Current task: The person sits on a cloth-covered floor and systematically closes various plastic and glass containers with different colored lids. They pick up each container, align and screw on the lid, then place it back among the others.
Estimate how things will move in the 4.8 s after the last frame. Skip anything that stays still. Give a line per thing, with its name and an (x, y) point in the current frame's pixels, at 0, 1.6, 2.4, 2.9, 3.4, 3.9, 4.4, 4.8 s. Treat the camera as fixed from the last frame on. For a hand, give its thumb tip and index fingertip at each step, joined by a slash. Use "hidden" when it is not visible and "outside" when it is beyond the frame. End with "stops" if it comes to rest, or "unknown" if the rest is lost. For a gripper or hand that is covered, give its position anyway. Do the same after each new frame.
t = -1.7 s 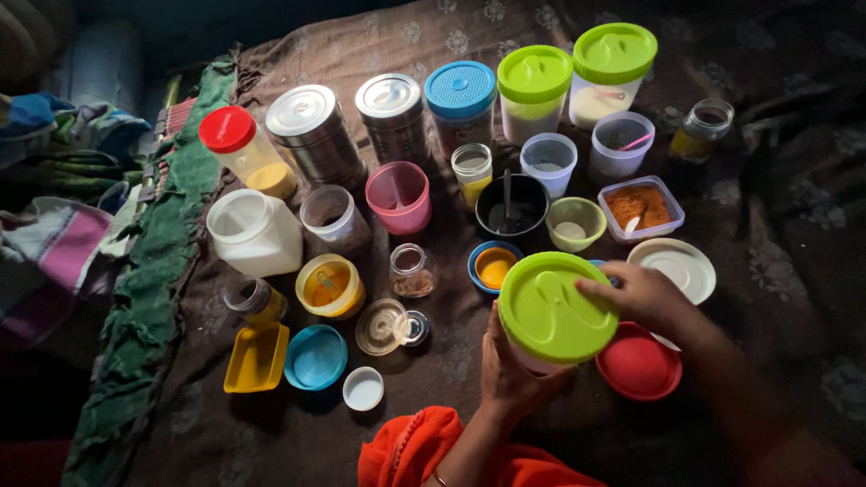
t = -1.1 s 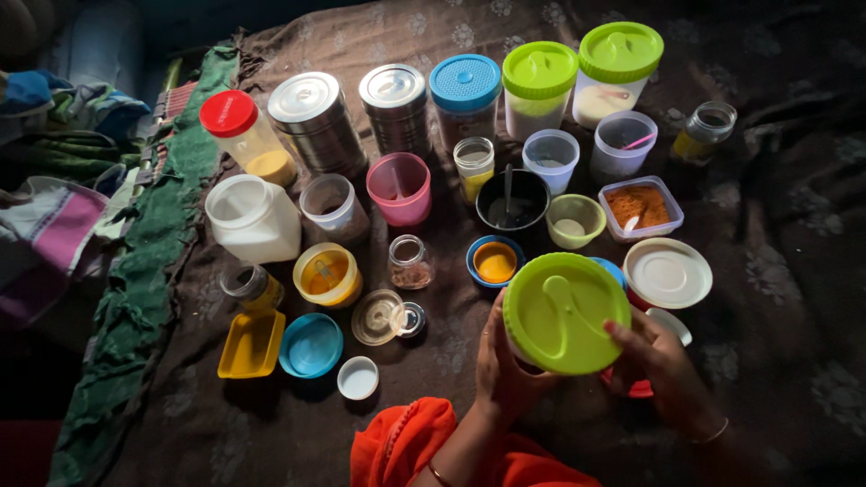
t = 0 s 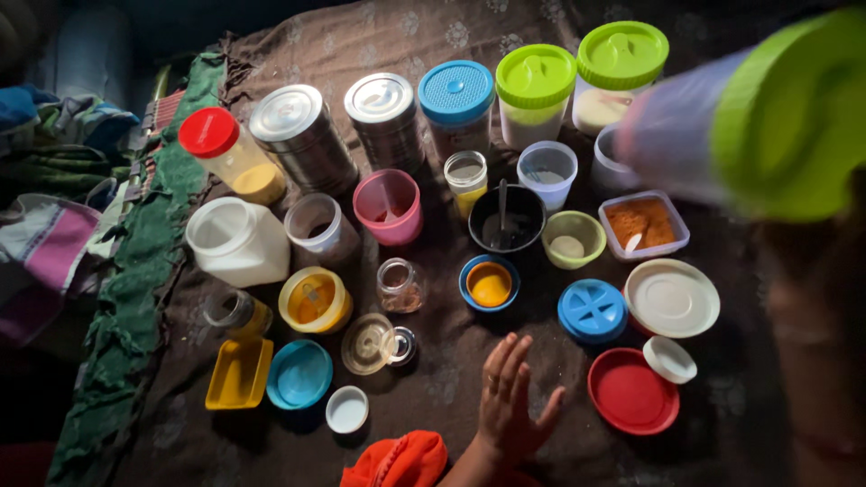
large container with green lid: (751, 129) (701, 76) (703, 71) stops
square white plastic jar: (238, 243) (238, 243) (238, 243) (238, 243) (238, 243) (238, 243) (238, 253) (309, 281)
left hand: (561, 391)/(524, 361) (535, 357)/(533, 349) (539, 348)/(537, 340) (541, 338)/(540, 331) (538, 356)/(522, 321) (268, 276)/(250, 238) (260, 287)/(247, 278) (333, 337)/(315, 319)
right hand: (708, 284)/(685, 266) (744, 68)/(749, 73) (735, 57)/(716, 64) (749, 61)/(749, 55) (665, 184)/(693, 158) (543, 345)/(553, 308) (533, 379)/(535, 351) (528, 381)/(528, 356)

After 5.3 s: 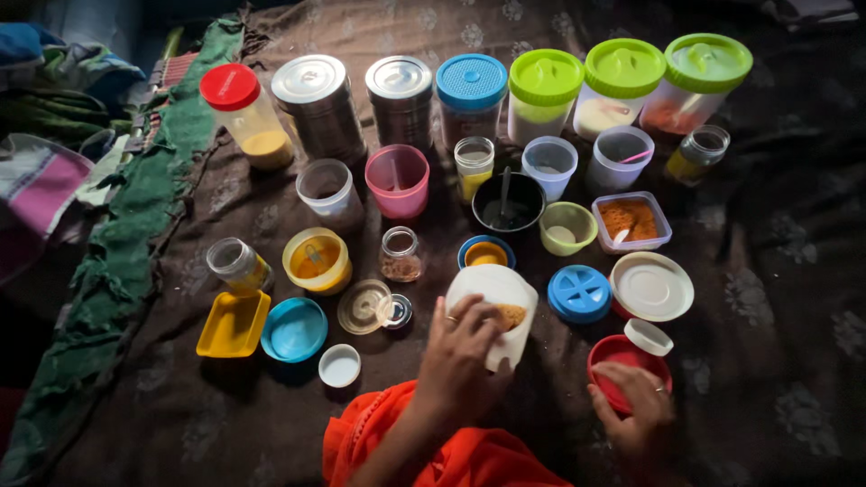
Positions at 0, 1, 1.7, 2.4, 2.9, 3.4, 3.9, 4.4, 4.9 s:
square white plastic jar: (492, 311) (498, 302) (507, 323) (516, 336) (508, 329) (510, 334) (496, 330) (492, 333) (512, 334)
flat red lid: (628, 369) (571, 349) (501, 293) (494, 303) (487, 307) (487, 302) (464, 300) (465, 308) (481, 316)
left hand: (503, 362)/(498, 337) (575, 408)/(541, 317) (528, 333)/(479, 273) (517, 331)/(499, 278) (511, 330)/(474, 271) (510, 308)/(480, 252) (452, 332)/(442, 289) (494, 320)/(464, 264) (500, 340)/(499, 284)
right hand: (590, 391)/(599, 372) (622, 357)/(591, 333) (495, 353)/(540, 277) (495, 366)/(526, 278) (481, 369)/(523, 269) (494, 366)/(501, 264) (495, 364)/(503, 266) (477, 375)/(493, 276) (515, 377)/(534, 296)

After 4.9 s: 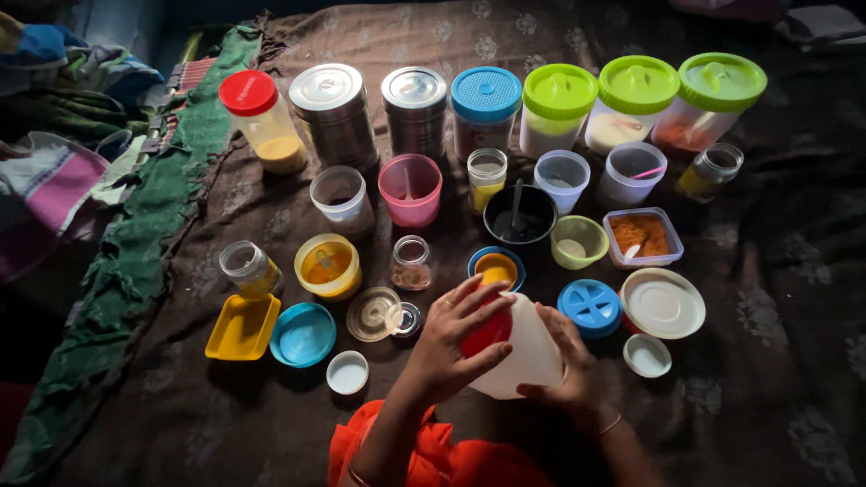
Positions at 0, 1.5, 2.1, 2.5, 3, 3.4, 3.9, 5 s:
square white plastic jar: (517, 349) (530, 380) (530, 382) (531, 382) (531, 374) (535, 378) (542, 381) (537, 396)
flat red lid: (486, 330) (478, 373) (478, 373) (476, 372) (481, 366) (481, 370) (492, 367) (489, 386)
left hand: (507, 354)/(507, 298) (489, 400)/(486, 316) (481, 425)/(490, 322) (495, 389)/(479, 307) (488, 415)/(491, 312) (499, 404)/(483, 304) (512, 409)/(480, 309) (489, 443)/(513, 348)
right hand: (518, 392)/(539, 312) (552, 410)/(532, 325) (545, 412)/(527, 328) (544, 410)/(528, 325) (545, 404)/(529, 322) (545, 411)/(531, 323) (548, 421)/(540, 321) (534, 433)/(502, 333)

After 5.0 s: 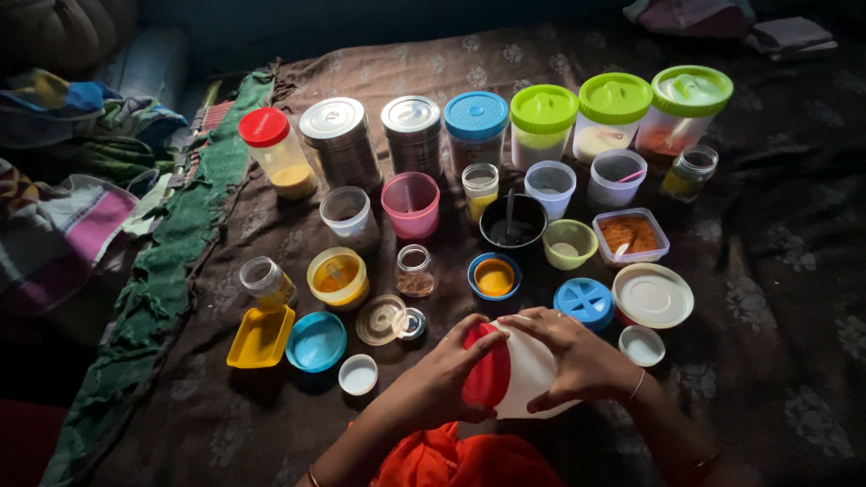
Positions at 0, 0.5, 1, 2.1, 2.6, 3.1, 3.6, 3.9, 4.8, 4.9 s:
square white plastic jar: (528, 371) (530, 359) (440, 270) (281, 213) (267, 215) stops
flat red lid: (484, 365) (486, 345) (404, 285) (254, 183) (248, 189) stops
small clear container of dark powder: (349, 219) (349, 219) (349, 219) (349, 219) (349, 219) (353, 211) (387, 187) (471, 271) (503, 304) (501, 305)
large off-white round lid: (652, 295) (652, 295) (652, 295) (652, 295) (652, 295) (652, 295) (652, 295) (652, 295) (652, 288) (670, 290)
left hand: (489, 422)/(508, 332) (498, 401)/(483, 297) (429, 329)/(383, 240) (291, 188)/(228, 182) (308, 177)/(243, 142) (365, 225)/(342, 176) (412, 205)/(373, 151) (494, 298)/(471, 225) (523, 341)/(459, 288) (522, 342)/(460, 288)
right hand: (532, 412)/(498, 320) (532, 398)/(516, 303) (482, 340)/(510, 272) (459, 346)/(460, 310) (458, 346)/(460, 320) (464, 342)/(465, 318) (480, 323)/(482, 302) (492, 328)/(517, 287) (623, 324)/(632, 310) (646, 321)/(654, 318)

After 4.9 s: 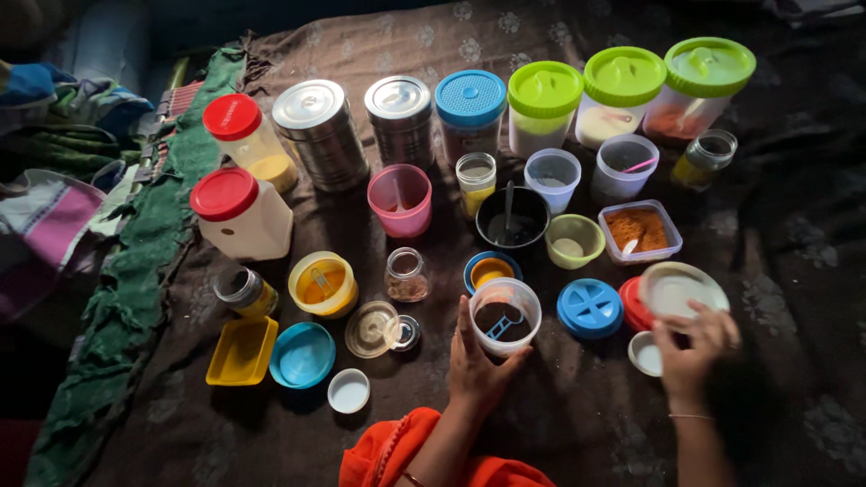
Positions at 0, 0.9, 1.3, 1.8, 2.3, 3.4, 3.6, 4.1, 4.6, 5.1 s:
small clear container of dark powder: (503, 317) (506, 317) (510, 324) (513, 323) (500, 347) (507, 343) (508, 344) (510, 342) (510, 342) (504, 349)
red lid with cross ridges: (635, 302) (650, 295) (650, 297) (583, 300) (512, 319) (511, 315) (512, 315) (514, 313) (517, 314) (505, 325)
large off-white round lid: (683, 295) (734, 294) stops
left hand: (525, 354)/(458, 299) (524, 355)/(460, 296) (526, 363)/(468, 298) (526, 366)/(467, 297) (516, 371)/(484, 299) (522, 368)/(476, 301) (521, 368)/(476, 301) (521, 367)/(479, 300) stops
right hand: (656, 325)/(665, 322) (629, 318)/(679, 281) (627, 321)/(679, 279) (574, 332)/(602, 275) (513, 362)/(525, 280) (505, 387)/(555, 328) (516, 389)/(553, 339) (507, 370)/(552, 305) (491, 424)/(521, 367) (514, 361)/(494, 285)

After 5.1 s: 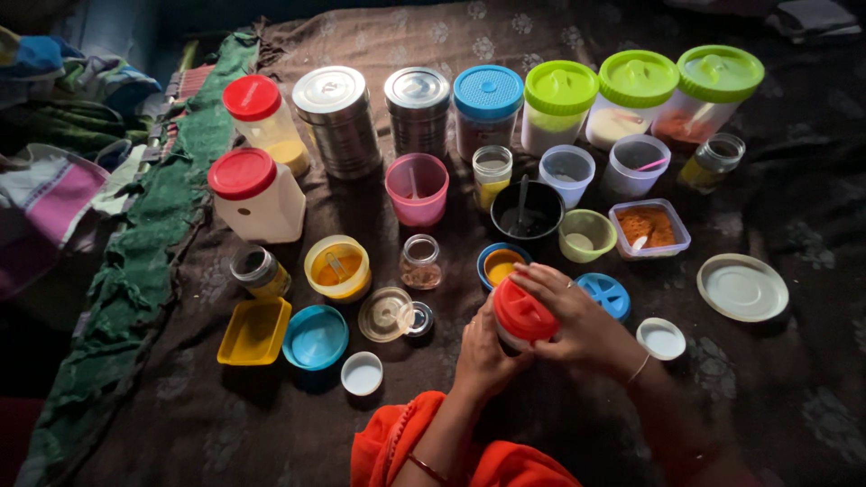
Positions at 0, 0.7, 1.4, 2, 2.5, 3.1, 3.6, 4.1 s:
small clear container of dark powder: (518, 333) (516, 335) (525, 335) (530, 336) (536, 337) (540, 335) (520, 328) (391, 192)
red lid with cross ridges: (525, 307) (520, 308) (531, 311) (537, 311) (541, 313) (555, 312) (522, 302) (373, 183)
left hand: (538, 351)/(500, 286) (540, 354)/(505, 288) (542, 344)/(511, 294) (546, 349)/(515, 293) (552, 352)/(513, 298) (548, 354)/(515, 295) (542, 334)/(486, 275) (418, 206)/(345, 178)
right hand: (532, 343)/(517, 267) (521, 345)/(515, 278) (519, 340)/(523, 273) (518, 339)/(542, 259) (522, 338)/(554, 258) (527, 329)/(582, 264) (561, 341)/(549, 305) (534, 328)/(534, 304)

